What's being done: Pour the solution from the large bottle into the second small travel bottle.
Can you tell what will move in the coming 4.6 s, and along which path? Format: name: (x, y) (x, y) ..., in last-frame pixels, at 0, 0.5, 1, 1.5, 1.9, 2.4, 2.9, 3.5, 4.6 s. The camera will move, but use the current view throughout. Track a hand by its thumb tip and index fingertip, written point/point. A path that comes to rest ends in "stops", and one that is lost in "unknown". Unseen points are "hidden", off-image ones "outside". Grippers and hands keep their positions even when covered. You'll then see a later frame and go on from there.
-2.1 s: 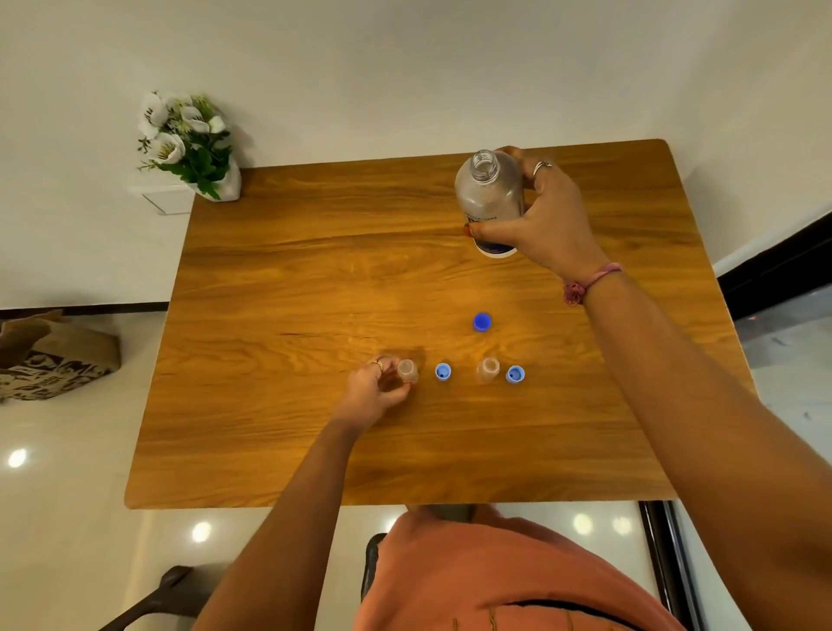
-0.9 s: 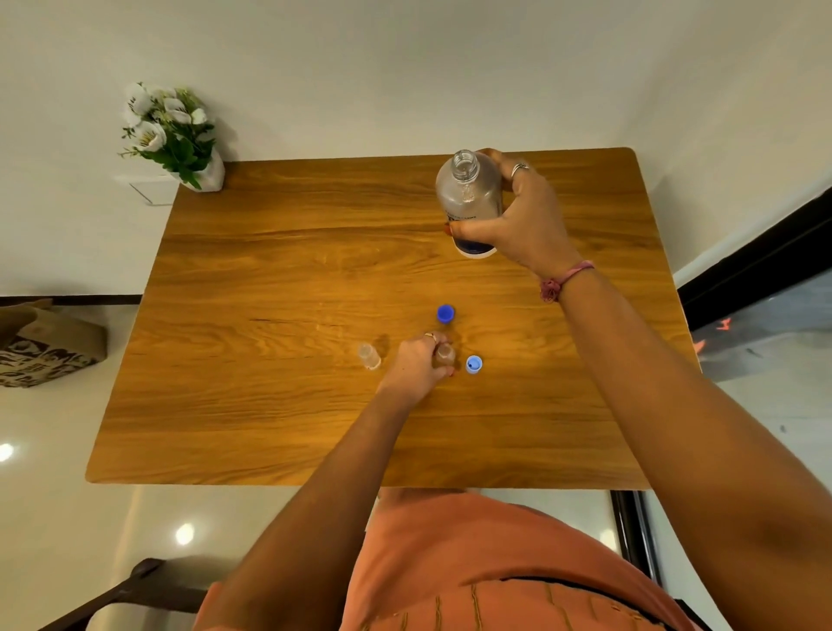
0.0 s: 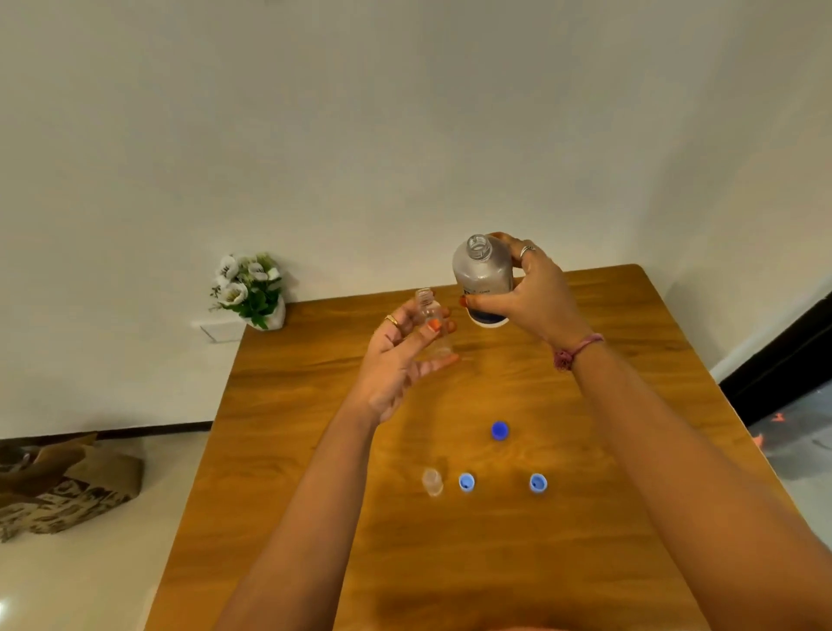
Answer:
large clear solution bottle: (484, 278) (447, 215) (442, 104) (441, 8) outside outside outside outside outside
small clear travel bottle: (430, 315) (371, 223) (373, 158) (357, 81) (346, 56) (355, 64) (358, 70) (359, 75) (349, 78)
left hand: (435, 325)/(436, 295) (392, 217)/(396, 191) (392, 161)/(378, 120) (377, 86)/(366, 60) (373, 69)/(348, 24) (378, 77)/(354, 36) (379, 78)/(353, 41) (381, 83)/(355, 44) (375, 85)/(343, 44)
right hand: (462, 298)/(487, 237) (422, 238)/(451, 164) (414, 140)/(436, 33) (408, 69)/outside (412, 49)/outside (417, 40)/outside (430, 33)/outside (436, 35)/outside (436, 27)/outside

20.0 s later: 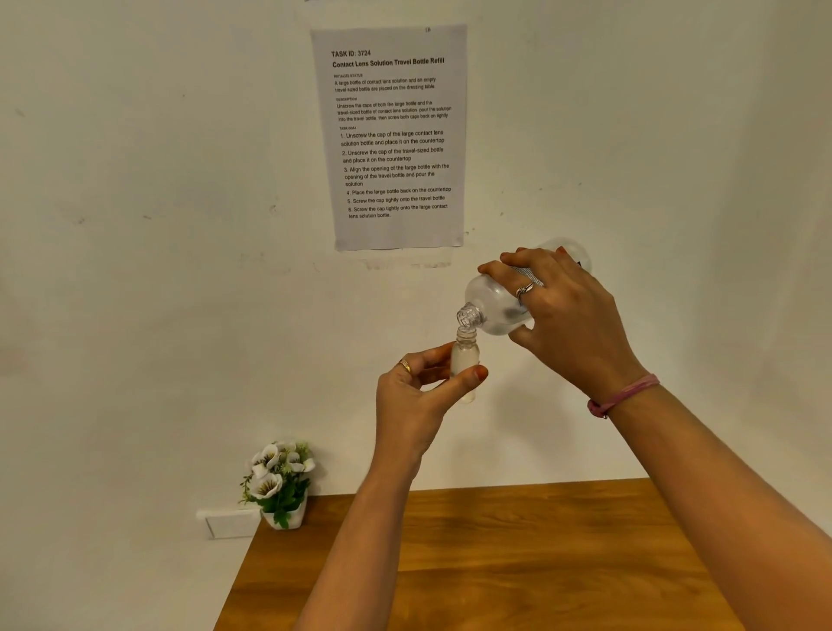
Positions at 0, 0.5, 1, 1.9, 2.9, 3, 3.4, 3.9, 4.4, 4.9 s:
large clear solution bottle: (524, 289) (524, 289) (527, 289) (527, 290) (528, 325) (533, 337) (577, 410) (604, 500) (605, 578) (595, 604)
small clear travel bottle: (465, 364) (464, 365) (465, 365) (468, 366) (472, 378) (483, 389) (527, 464) (579, 601) outside outside
left hand: (481, 369)/(458, 345) (480, 370)/(457, 346) (482, 370)/(459, 346) (484, 370)/(461, 347) (488, 383)/(467, 360) (499, 396)/(477, 370) (543, 472)/(516, 442) (598, 617)/(562, 579) outside outside
right hand: (510, 315)/(496, 264) (511, 316)/(497, 264) (514, 315)/(498, 265) (512, 319)/(498, 265) (518, 352)/(511, 291) (517, 364)/(521, 302) (558, 428)/(571, 368) (590, 519)/(590, 453) (599, 609)/(588, 529) outside/(580, 556)

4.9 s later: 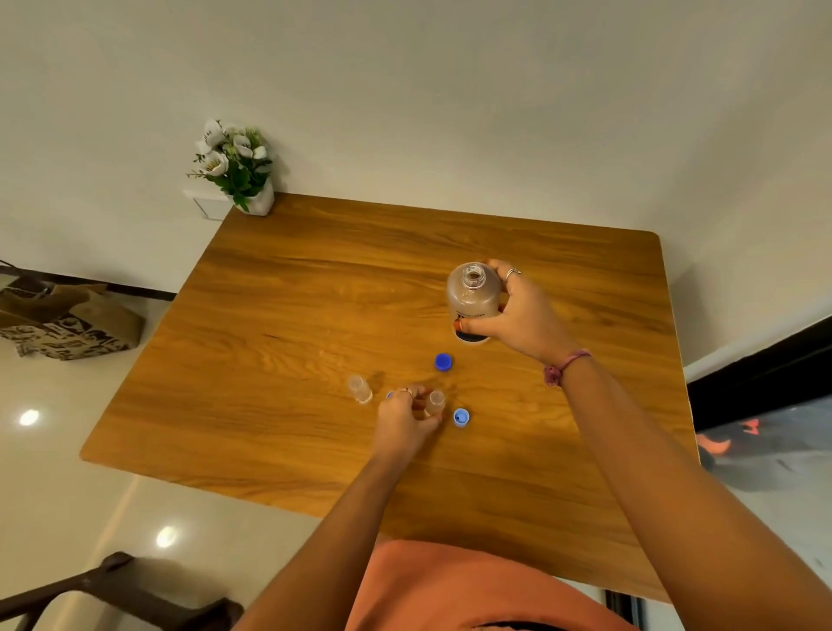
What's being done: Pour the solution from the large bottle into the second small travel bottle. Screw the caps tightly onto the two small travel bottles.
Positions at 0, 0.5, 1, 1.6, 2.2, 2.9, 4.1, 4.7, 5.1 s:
large clear solution bottle: (473, 301) (442, 312) (389, 331) (387, 334) (387, 334) (387, 334) (387, 334) (387, 334) hidden
small clear travel bottle: (359, 388) (359, 388) (359, 388) (359, 388) (361, 391) (357, 367) (387, 43) outside outside
small light blue cap: (393, 399) (393, 399) (393, 399) (393, 399) (391, 399) (392, 376) outside outside outside
left hand: (442, 409)/(427, 388) (432, 424)/(414, 380) (367, 410)/(361, 366) (340, 395)/(341, 362) (361, 407)/(364, 372) (362, 379)/(362, 352) (401, 69)/(386, 29) outside outside
right hand: (453, 324)/(481, 263) (426, 334)/(449, 270) (376, 356)/(390, 297) (391, 361)/(412, 294) (384, 401)/(395, 375) (375, 375)/(386, 357) outside outside outside

